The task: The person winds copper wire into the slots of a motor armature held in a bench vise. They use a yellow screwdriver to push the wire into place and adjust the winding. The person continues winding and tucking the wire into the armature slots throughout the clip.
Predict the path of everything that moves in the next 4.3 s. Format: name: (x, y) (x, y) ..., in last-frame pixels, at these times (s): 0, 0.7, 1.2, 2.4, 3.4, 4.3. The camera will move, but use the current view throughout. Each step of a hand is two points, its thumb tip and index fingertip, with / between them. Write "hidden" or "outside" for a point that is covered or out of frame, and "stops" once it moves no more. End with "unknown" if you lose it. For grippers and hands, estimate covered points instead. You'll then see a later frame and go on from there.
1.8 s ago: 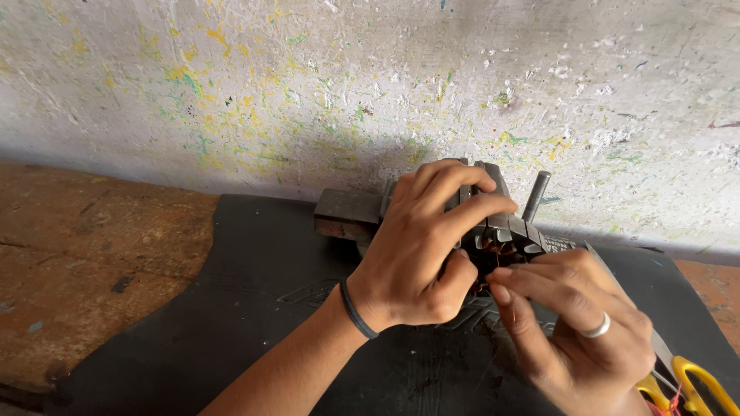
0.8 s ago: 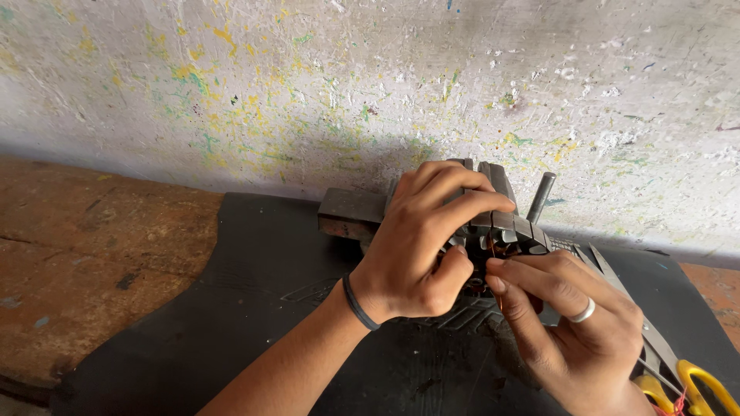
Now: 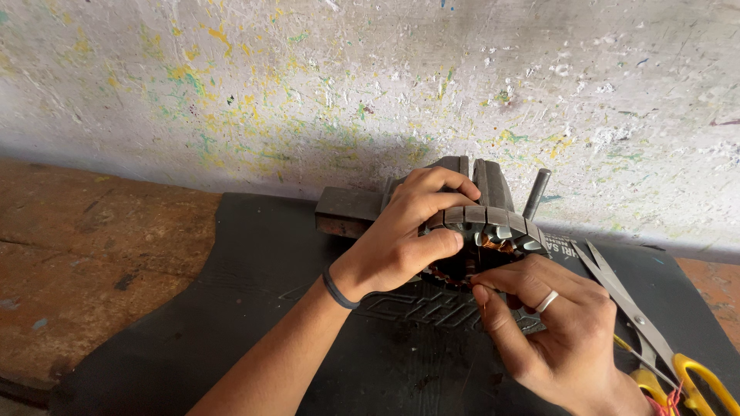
thin copper wire strand: (482, 303) (475, 284) (461, 282) hidden hidden (524, 312)
left hand: (453, 244)/(473, 211) (485, 253)/(498, 199) (480, 244)/(492, 196) (502, 253)/(503, 203) (496, 244)/(540, 223) (464, 266)/(515, 214)
right hand: (484, 289)/(487, 280) (456, 363)/(459, 360) (448, 397)/(429, 369) (645, 304)/(643, 288) (601, 252)/(624, 250) (512, 252)/(525, 243)

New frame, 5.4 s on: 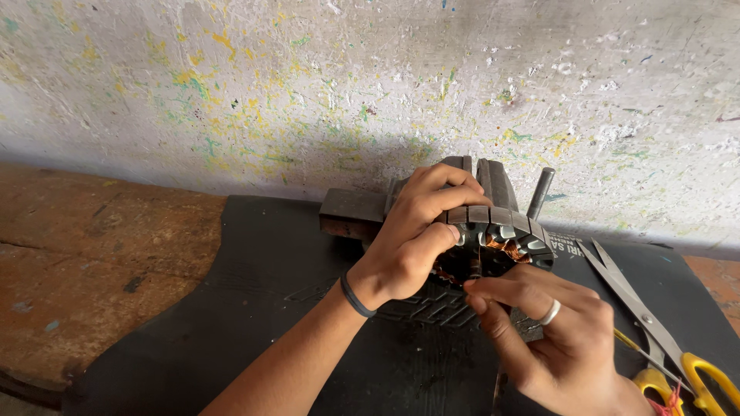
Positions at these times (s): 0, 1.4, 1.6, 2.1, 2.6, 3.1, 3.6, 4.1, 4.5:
thin copper wire strand: (482, 289) (450, 326) (450, 326) (435, 356) (446, 332) (460, 304) (447, 315) (442, 332) (440, 339)
left hand: (451, 239)/(479, 205) (452, 210)/(422, 193) (418, 221)/(415, 237) (478, 313)/(461, 338) outside (481, 224)/(492, 297) (484, 241)/(476, 321) (489, 251)/(473, 334) (487, 285)/(468, 351)
right hand: (484, 301)/(480, 290) (517, 253)/(538, 210) (498, 253)/(510, 222) (502, 264)/(521, 214) (478, 277)/(481, 253) (505, 254)/(522, 243) (504, 251)/(530, 214) (503, 258)/(508, 210) (503, 264)/(493, 212)

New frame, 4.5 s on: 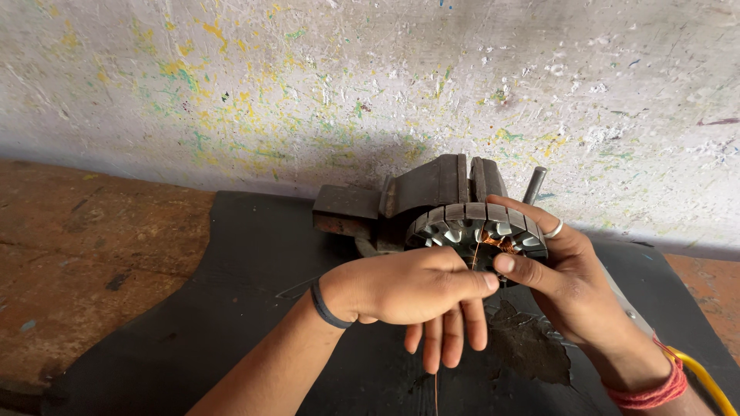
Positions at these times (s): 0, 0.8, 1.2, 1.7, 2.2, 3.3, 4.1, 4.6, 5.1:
thin copper wire strand: (444, 335) (483, 317) (501, 341) (519, 366) (505, 348) hidden (535, 354) (451, 349) (487, 340)
left hand: (491, 282)/(471, 346) (488, 397)/(435, 413) outside outside (459, 225)/(483, 188) (484, 241)/(497, 211) (477, 217)/(500, 206) (475, 208)/(501, 207) (471, 205)/(498, 209)
right hand: (504, 260)/(493, 209) (496, 260)/(487, 234) (492, 258)/(493, 233) (515, 261)/(534, 208) (499, 273)/(504, 242) outside/(450, 386) (528, 298)/(537, 298) outside (501, 263)/(489, 245)

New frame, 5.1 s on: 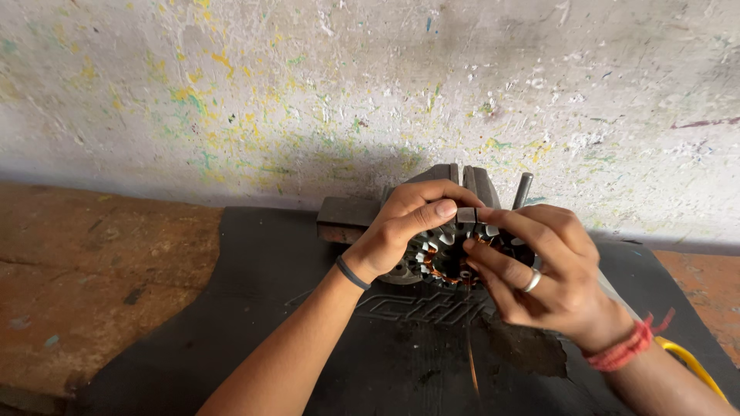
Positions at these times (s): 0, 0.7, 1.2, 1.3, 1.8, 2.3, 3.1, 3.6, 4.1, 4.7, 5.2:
thin copper wire strand: (468, 329) (452, 293) (468, 319) (474, 319) (457, 284) (477, 321) (452, 316) (484, 339) (598, 324) hidden hidden
left hand: (452, 208)/(480, 211) (450, 208)/(471, 208) (455, 212)/(474, 209) (456, 214)/(473, 208) (454, 215)/(470, 210) (457, 217)/(473, 209) (458, 216)/(475, 210) (472, 247)/(477, 215) (478, 247)/(478, 213) (484, 243)/(506, 211) (481, 258)/(508, 213)
right hand: (484, 261)/(471, 244) (455, 384)/(430, 363) (470, 271)/(471, 261) (469, 297)/(472, 293) (459, 372)/(446, 353) (460, 292)/(466, 290) (465, 285)/(455, 261) (472, 321)/(476, 320) (580, 280)/(579, 269) (587, 213)/(604, 210) (543, 229)/(564, 227)

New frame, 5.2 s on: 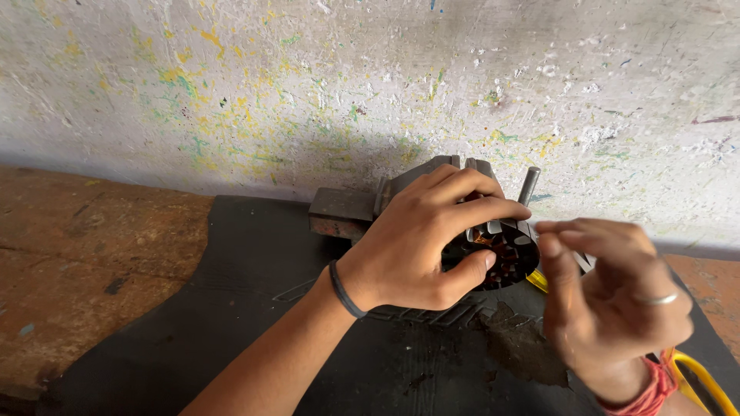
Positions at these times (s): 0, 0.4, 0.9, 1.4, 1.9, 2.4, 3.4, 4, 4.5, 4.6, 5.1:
thin copper wire strand: hidden hidden (521, 318) (515, 319) (516, 332) (469, 292) hidden hidden hidden hidden hidden
yellow screwdriver: (541, 283) (541, 283) (541, 283) (541, 283) (541, 283) (541, 283) (541, 283) (588, 318) (673, 202) (664, 190) (637, 240)
left hand: (484, 263)/(516, 215) (474, 243)/(501, 205) (451, 258)/(497, 212) (444, 240)/(466, 205) (438, 241)/(464, 217) (450, 239)/(465, 208) (471, 249)/(493, 198) (465, 246)/(483, 207) (473, 241)/(490, 211) stops
right hand: (553, 233)/(577, 232) (527, 253)/(550, 254) (499, 250)/(508, 233) (490, 258)/(500, 244) (470, 278)/(476, 266) (457, 323)/(462, 315) (576, 212)/(566, 205) (567, 310)/(553, 291) (682, 197)/(646, 167) (692, 171)/(668, 154) (727, 259)/(638, 240)

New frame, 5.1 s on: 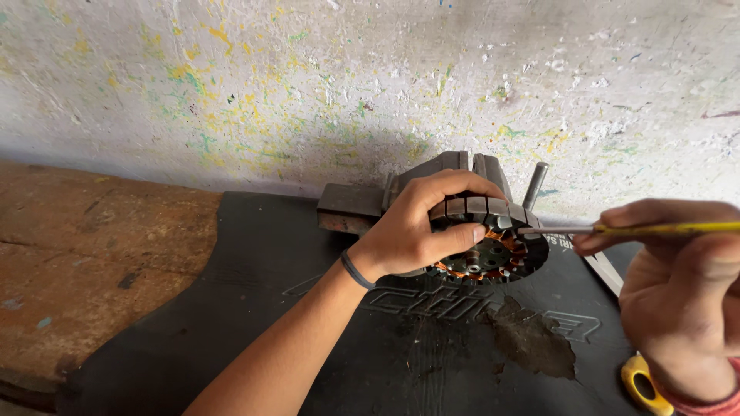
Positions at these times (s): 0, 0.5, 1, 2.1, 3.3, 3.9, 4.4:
yellow screwdriver: (659, 230) (661, 237) (653, 218) hidden (624, 92) (651, 89) outside
left hand: (482, 236)/(496, 205) (482, 240)/(495, 209) (482, 243)/(498, 210) (491, 247)/(500, 209) (478, 257)/(498, 232) (472, 254)/(501, 229) (476, 227)/(474, 168)
right hand: (739, 252)/(648, 234) (673, 240)/(599, 235) (600, 239)/(624, 213) (610, 216)/(640, 198) (533, 153)/(525, 161) (524, 150)/(517, 164) (680, 168)/(648, 174)

